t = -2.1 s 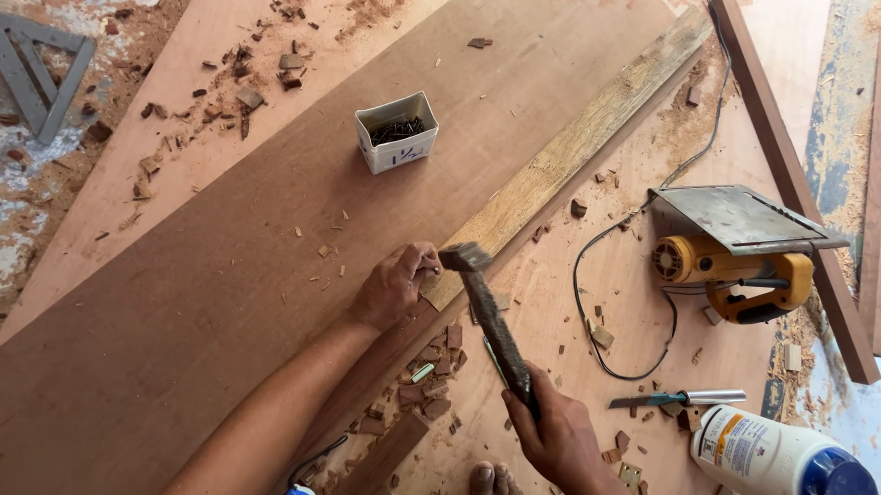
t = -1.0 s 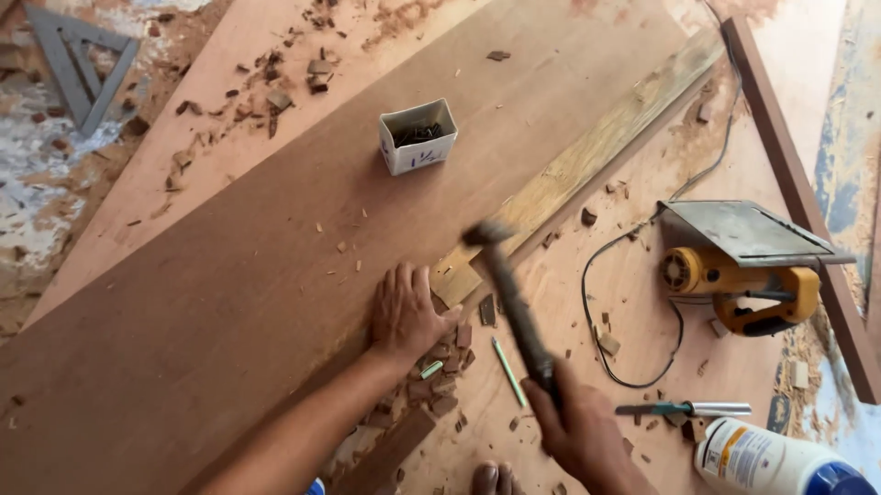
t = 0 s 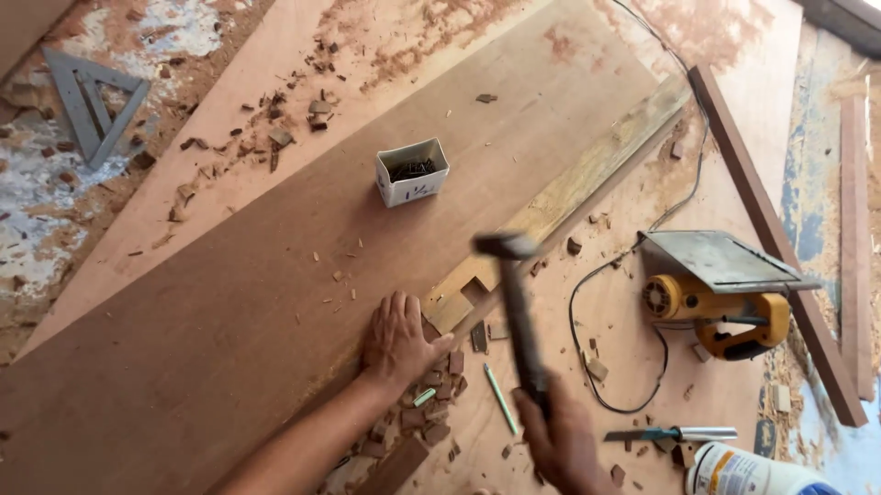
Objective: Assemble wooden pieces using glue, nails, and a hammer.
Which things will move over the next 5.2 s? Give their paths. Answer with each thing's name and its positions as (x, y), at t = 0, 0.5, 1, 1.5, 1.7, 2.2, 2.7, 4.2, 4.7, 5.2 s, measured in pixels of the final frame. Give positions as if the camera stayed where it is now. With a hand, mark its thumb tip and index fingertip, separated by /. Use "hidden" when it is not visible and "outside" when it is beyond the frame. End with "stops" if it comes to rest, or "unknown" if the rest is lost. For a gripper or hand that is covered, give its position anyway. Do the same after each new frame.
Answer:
hammer with dark handle: (519, 313) (521, 307) (542, 298) (580, 298) (483, 342) (489, 343) (485, 344) (483, 341) (482, 342) (551, 375)
left hand: (451, 337)/(415, 304) (448, 337)/(416, 307) (449, 338)/(416, 306) (448, 333)/(417, 304) (448, 335)/(418, 310) (450, 334)/(418, 309) (452, 339)/(422, 311) (446, 336)/(416, 307) (442, 338)/(413, 308) (403, 174)/(413, 184)
right hand: (516, 394)/(525, 378) (519, 403)/(527, 378) (522, 389)/(532, 373) (530, 390)/(535, 379) (516, 407)/(515, 404) (520, 408)/(523, 407) (508, 417)/(514, 417) (495, 402)/(504, 381) (497, 405)/(504, 381) (542, 430)/(547, 419)

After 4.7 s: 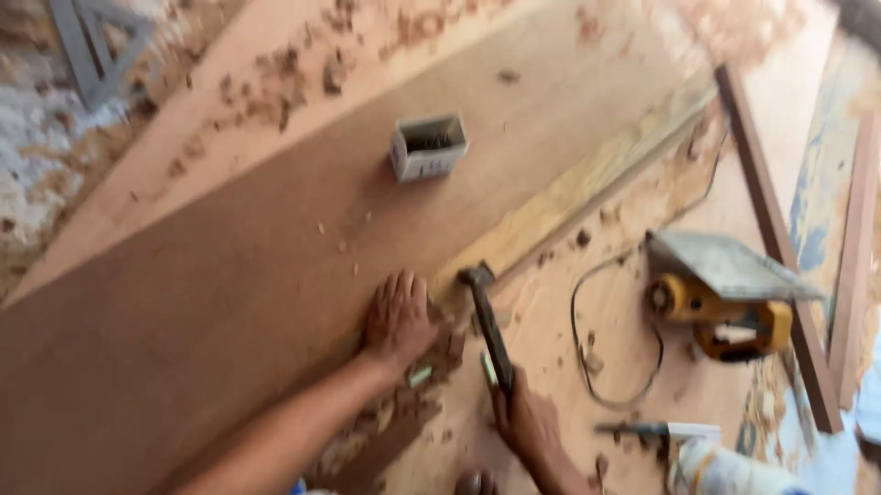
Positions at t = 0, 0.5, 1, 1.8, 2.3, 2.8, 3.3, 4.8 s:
hammer with dark handle: (489, 326) (551, 365) (538, 366) (539, 359) (539, 363) (543, 368) (540, 335) (526, 342)
small metal nail: hidden hidden hidden hidden hidden (392, 242) (411, 237) (462, 275)
left hand: (451, 317)/(423, 285) (430, 142)/(438, 155) (427, 123)/(428, 127) (423, 130)/(423, 130) (436, 109)/(431, 108) (395, 241)/(402, 241) (421, 241)/(422, 226) (462, 278)/(469, 268)
right hand: (498, 389)/(507, 366) (537, 418)/(542, 407) (527, 429)/(525, 413) (527, 414)/(522, 404) (528, 418)/(523, 408) (532, 424)/(529, 411) (529, 400)/(537, 385) (524, 412)/(533, 408)

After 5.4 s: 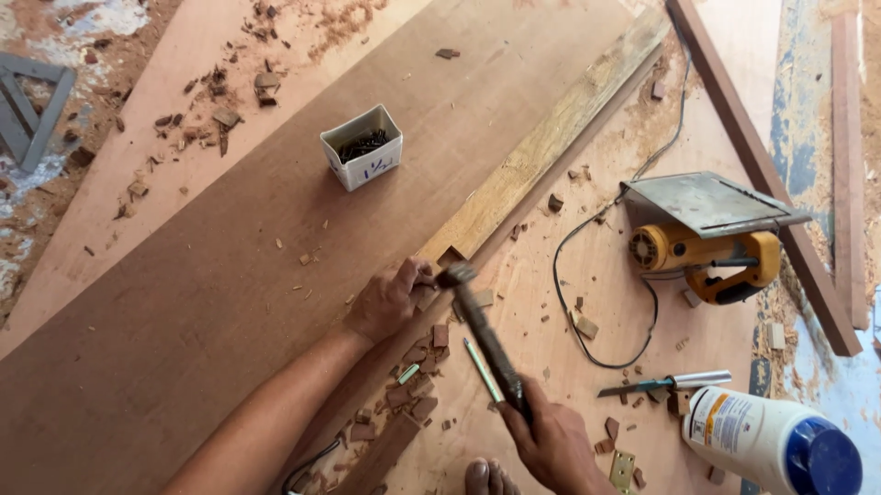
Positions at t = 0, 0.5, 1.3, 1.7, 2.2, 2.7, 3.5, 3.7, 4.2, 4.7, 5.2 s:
hammer with dark handle: (485, 334) (495, 339) (479, 332) (493, 320) (499, 320) (488, 328) (603, 293) (477, 332) (474, 335) (485, 335) (477, 327)
left hand: (430, 282)/(425, 266) (430, 286)/(421, 265) (434, 302)/(394, 259) (428, 306)/(396, 271) (429, 310)/(397, 271) (428, 306)/(397, 269) (429, 309)/(398, 269) (442, 302)/(397, 271) (434, 303)/(396, 266) (444, 304)/(394, 271) (428, 299)/(398, 268)
right hand: (504, 406)/(514, 378) (506, 414)/(515, 388) (505, 400)/(518, 381) (510, 387)/(523, 376) (514, 393)/(525, 374) (516, 386)/(526, 374) (543, 371)/(552, 354) (510, 392)/(514, 380) (503, 398)/(512, 389) (506, 391)/(512, 385) (506, 395)/(514, 371)

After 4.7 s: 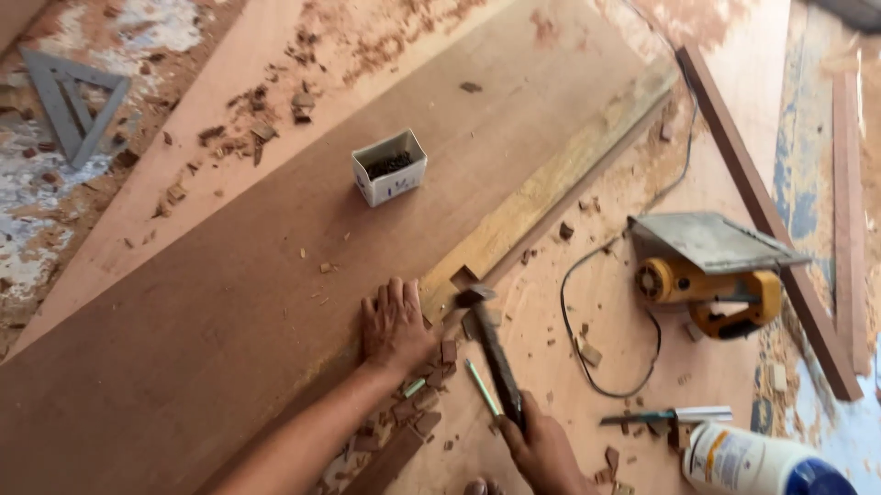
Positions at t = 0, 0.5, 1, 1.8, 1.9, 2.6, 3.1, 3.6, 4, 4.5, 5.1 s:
hammer with dark handle: (494, 351) (487, 343) (485, 341) (676, 375) (597, 375) (489, 330) (487, 334) (536, 339) (564, 359) stops
left hand: (457, 317)/(411, 282) (442, 311)/(416, 279) (441, 314)/(414, 273) (435, 321)/(411, 284) (439, 324)/(412, 288) (440, 316)/(413, 283) (442, 319)/(414, 283) (446, 315)/(418, 264) (390, 375)/(365, 302) (386, 370)/(369, 312) (386, 371)/(369, 313)
right hand: (512, 407)/(518, 401) (512, 410)/(520, 387) (513, 407)/(519, 380) (557, 404)/(569, 381) (513, 409)/(525, 385) (505, 405)/(513, 390) (503, 405)/(512, 379) (529, 402)/(527, 410) (559, 348)/(575, 337) (452, 328)/(453, 311) (429, 357)/(429, 323)

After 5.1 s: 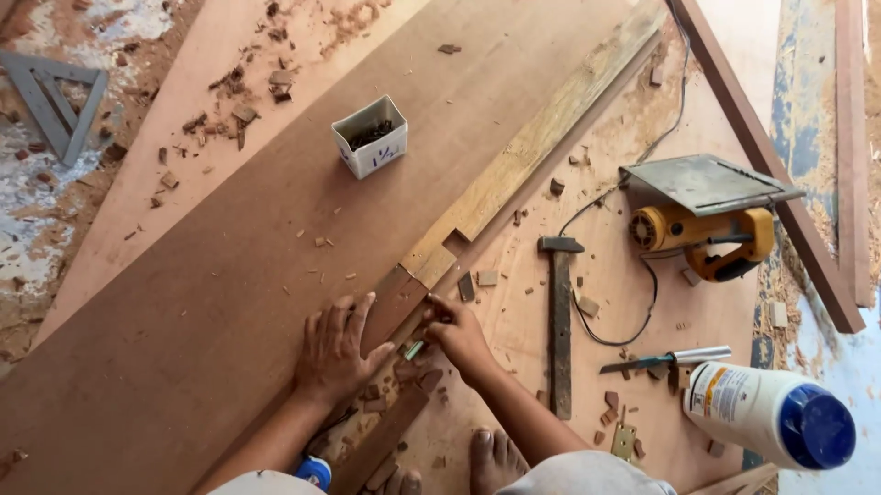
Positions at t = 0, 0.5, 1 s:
right hand: (431, 331)/(428, 298) (429, 323)/(434, 291) (408, 348)/(435, 296)

